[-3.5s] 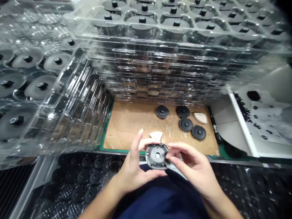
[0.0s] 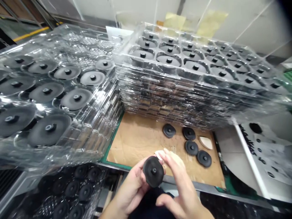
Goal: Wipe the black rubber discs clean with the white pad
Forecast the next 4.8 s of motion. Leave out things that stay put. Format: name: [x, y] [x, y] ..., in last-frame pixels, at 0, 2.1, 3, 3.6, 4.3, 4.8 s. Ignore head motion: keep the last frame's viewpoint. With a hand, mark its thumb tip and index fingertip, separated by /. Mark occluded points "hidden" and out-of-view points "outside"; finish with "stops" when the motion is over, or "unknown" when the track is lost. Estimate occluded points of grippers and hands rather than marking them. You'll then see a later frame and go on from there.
black rubber disc: [154, 171] [175, 203] [158, 175] [160, 177] [174, 205] [168, 191]
white triangular pad: [159, 155] hidden [167, 158] [169, 201] [174, 201] [174, 161]
left hand: [147, 175]/[156, 158] [179, 205]/[182, 181] [154, 182]/[159, 162] [171, 188]/[164, 164] [185, 202]/[181, 179] [169, 201]/[172, 171]
right hand: [152, 206]/[161, 156] [190, 193]/[171, 189] [166, 161]/[163, 153] [171, 198]/[159, 197] [186, 196]/[167, 198] [173, 159]/[168, 150]

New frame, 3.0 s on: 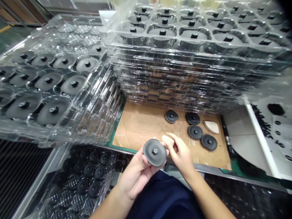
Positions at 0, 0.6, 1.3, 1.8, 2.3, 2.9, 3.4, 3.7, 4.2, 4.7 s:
black rubber disc: [155, 153] [158, 155] [169, 176] [164, 164] [160, 161] [163, 167] [166, 173] [161, 166] [167, 174] [164, 158]
white triangular pad: [167, 141] [159, 170] [161, 168] [172, 142] [170, 149] [171, 153] [172, 156] [173, 158] [165, 162] [149, 170]
left hand: [148, 156]/[156, 142] [165, 162]/[161, 143] [174, 171]/[176, 155] [160, 171]/[168, 148] [151, 167]/[160, 145] [160, 170]/[165, 147] [159, 177]/[168, 153] [155, 174]/[163, 147] [163, 172]/[171, 157] [158, 163]/[164, 147]
right hand: [167, 144]/[164, 137] [163, 169]/[151, 167] [175, 165]/[157, 167] [172, 140]/[167, 132] [172, 150]/[168, 144] [167, 167]/[153, 156] [170, 158]/[156, 157] [173, 157]/[166, 152] [177, 167]/[158, 163] [166, 169]/[150, 166]

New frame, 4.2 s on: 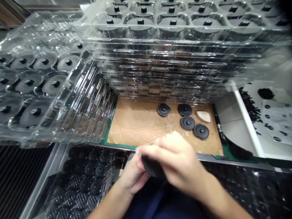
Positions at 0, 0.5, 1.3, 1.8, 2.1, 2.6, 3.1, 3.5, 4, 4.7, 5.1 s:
black rubber disc: [153, 164] [151, 150] [146, 137] [147, 141] [147, 146] [152, 151] [153, 151] [148, 146] [140, 144] [142, 145] [145, 144]
white triangular pad: [154, 155] [131, 162] [137, 141] [159, 148] [149, 128] [170, 130] [143, 139] [163, 143] [172, 140] [162, 133] [162, 137]
left hand: [148, 163]/[160, 148] [143, 155]/[152, 139] [141, 143]/[146, 129] [141, 148]/[150, 130] [141, 150]/[153, 137] [152, 151]/[159, 138] [151, 156]/[156, 140] [143, 154]/[149, 135] [141, 152]/[138, 130] [142, 150]/[144, 132] [142, 150]/[145, 131]
right hand: [159, 156]/[143, 155] [146, 159]/[134, 158] [149, 146]/[137, 138] [163, 148]/[153, 142] [159, 128]/[147, 129] [169, 135]/[161, 126] [158, 140]/[145, 142] [164, 140]/[159, 138] [173, 141]/[167, 137] [163, 133]/[157, 129] [163, 135]/[159, 132]

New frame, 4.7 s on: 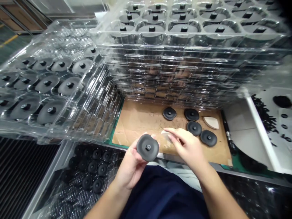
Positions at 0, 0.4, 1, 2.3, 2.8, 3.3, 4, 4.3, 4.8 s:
black rubber disc: [148, 148] [150, 146] [152, 146] [146, 147] [145, 150] [135, 166] hidden hidden hidden
white triangular pad: [167, 136] [167, 140] [174, 141] [165, 137] stops
left hand: [148, 153]/[149, 135] [148, 152]/[150, 133] [150, 152]/[152, 133] [132, 143]/[149, 134] [154, 163]/[126, 136] [128, 162]/[134, 168] [73, 191]/[71, 188] [116, 172]/[122, 166] [137, 146]/[143, 144]
right hand: [168, 137]/[162, 132] [168, 139]/[164, 135] [175, 139]/[171, 134] [168, 149]/[163, 142] [163, 154]/[157, 141] [144, 165]/[148, 169] [140, 155]/[146, 159] [146, 151]/[144, 151] unknown

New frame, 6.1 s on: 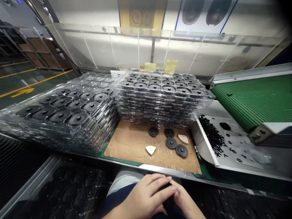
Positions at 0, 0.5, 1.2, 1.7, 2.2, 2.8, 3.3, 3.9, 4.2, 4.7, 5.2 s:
black rubber disc: [154, 137] [131, 147] [140, 139] [146, 139] [144, 142] [140, 141] [140, 141] [145, 136] [146, 141] [141, 143] [145, 145]
white triangular pad: [151, 150] [150, 150] [140, 141] [156, 145] [136, 142] [154, 156] [149, 150] [138, 138] [149, 137] [157, 164] [149, 140]
left hand: [168, 212]/[177, 187] [127, 147]/[132, 142] [139, 140]/[141, 135] [144, 139]/[148, 136] [146, 143]/[151, 142] [134, 139]/[144, 137] [137, 139]/[141, 136] [142, 139]/[148, 135] [141, 141]/[147, 135] [135, 141]/[143, 137] [142, 144]/[147, 140]
right hand: [174, 192]/[155, 180] [151, 150]/[151, 145] [141, 140]/[136, 134] [156, 145]/[150, 140] [144, 137]/[137, 138] [155, 158]/[154, 151] [152, 151]/[149, 152] [146, 141]/[139, 137] [154, 140]/[147, 137] [158, 158]/[156, 156] [150, 140]/[144, 137]

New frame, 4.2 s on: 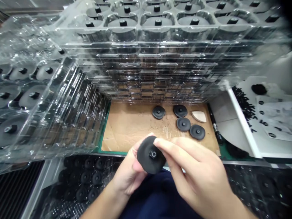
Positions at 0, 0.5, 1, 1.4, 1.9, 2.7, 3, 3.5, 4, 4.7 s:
black rubber disc: [151, 155] [144, 156] [152, 155] [142, 146] [147, 149] [147, 153] [144, 151] [140, 149] [143, 149] [145, 148]
white triangular pad: [156, 142] [167, 158] [156, 145] [170, 163] [158, 148] [150, 142] [148, 143] [163, 145] [172, 140] [161, 138]
left hand: [143, 164]/[151, 135] [130, 162]/[146, 139] [146, 164]/[153, 140] [130, 153]/[140, 134] [143, 157]/[145, 134] [140, 155]/[150, 142] unknown
right hand: [168, 154]/[154, 148] [169, 153]/[165, 147] [159, 148]/[148, 143] [171, 157]/[166, 155] [162, 147]/[153, 145] [150, 141]/[141, 142] [151, 142]/[139, 145] [165, 141]/[162, 138] [168, 145]/[164, 134] [162, 158]/[152, 151]

